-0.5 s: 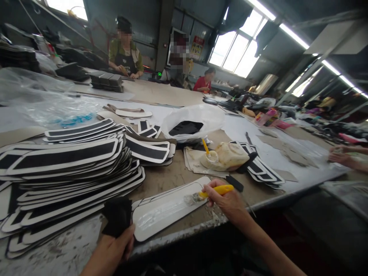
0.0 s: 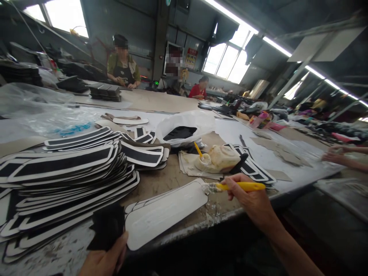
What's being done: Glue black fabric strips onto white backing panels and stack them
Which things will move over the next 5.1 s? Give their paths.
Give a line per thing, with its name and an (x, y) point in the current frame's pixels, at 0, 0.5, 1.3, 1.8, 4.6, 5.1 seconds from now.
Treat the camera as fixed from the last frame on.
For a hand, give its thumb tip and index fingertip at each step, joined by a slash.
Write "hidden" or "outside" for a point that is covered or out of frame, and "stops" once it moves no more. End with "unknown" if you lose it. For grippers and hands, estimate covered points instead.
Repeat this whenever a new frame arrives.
yellow-handled glue brush: (236, 187) (222, 206) (239, 212) (185, 211) (262, 215) (268, 224)
bunch of black fabric strips: (108, 227) (112, 214) (119, 197) (123, 224) hidden (110, 240)
white backing panel: (167, 215) (158, 202) (167, 188) stops
white backing panel: hidden (179, 211) (179, 211) (179, 211) (209, 202) (229, 192)
right hand: (226, 179)/(225, 186) (203, 186)/(214, 196) (217, 192)/(225, 201) (186, 198)/(181, 203) (242, 190)/(243, 196) (254, 199)/(257, 200)

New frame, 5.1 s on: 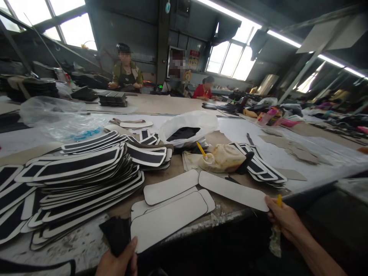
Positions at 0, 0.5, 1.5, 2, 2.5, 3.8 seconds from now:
yellow-handled glue brush: (277, 225) (250, 218) (190, 204) (202, 199) (181, 182) (170, 183)
bunch of black fabric strips: (117, 234) (112, 237) (108, 239) (108, 240) (89, 234) (140, 184)
left hand: (138, 234)/(133, 269) (134, 236)/(129, 272) (129, 241)/(125, 275) (131, 239)/(127, 272) (123, 223)/(124, 239) (148, 193)/(144, 201)

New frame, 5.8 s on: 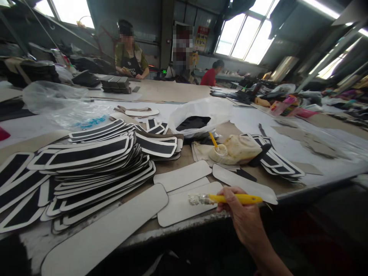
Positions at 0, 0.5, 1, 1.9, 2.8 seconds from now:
yellow-handled glue brush: (225, 199) (195, 205) (191, 205) (233, 197) (258, 202)
right hand: (226, 190)/(224, 192) (193, 197)/(195, 200) (189, 197)/(191, 200) (228, 188)/(231, 192) (251, 195)/(249, 199)

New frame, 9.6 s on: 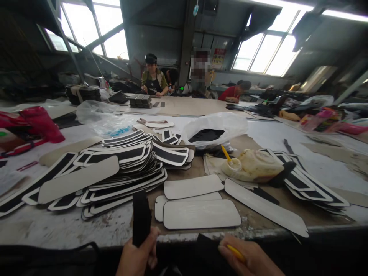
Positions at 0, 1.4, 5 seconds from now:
yellow-handled glue brush: hidden (192, 206) (263, 234)
single black fabric strip: hidden (193, 221) (199, 216)

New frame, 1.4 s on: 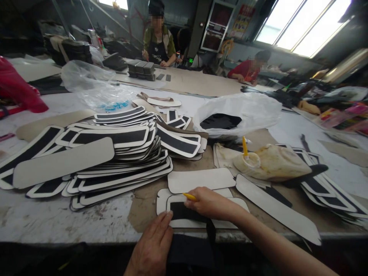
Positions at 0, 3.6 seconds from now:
yellow-handled glue brush: (201, 205) (284, 247)
single black fabric strip: (195, 212) (202, 207)
left hand: (159, 240)/(174, 227) (161, 228)/(175, 220)
right hand: (188, 204)/(192, 210) (250, 207)/(259, 220)

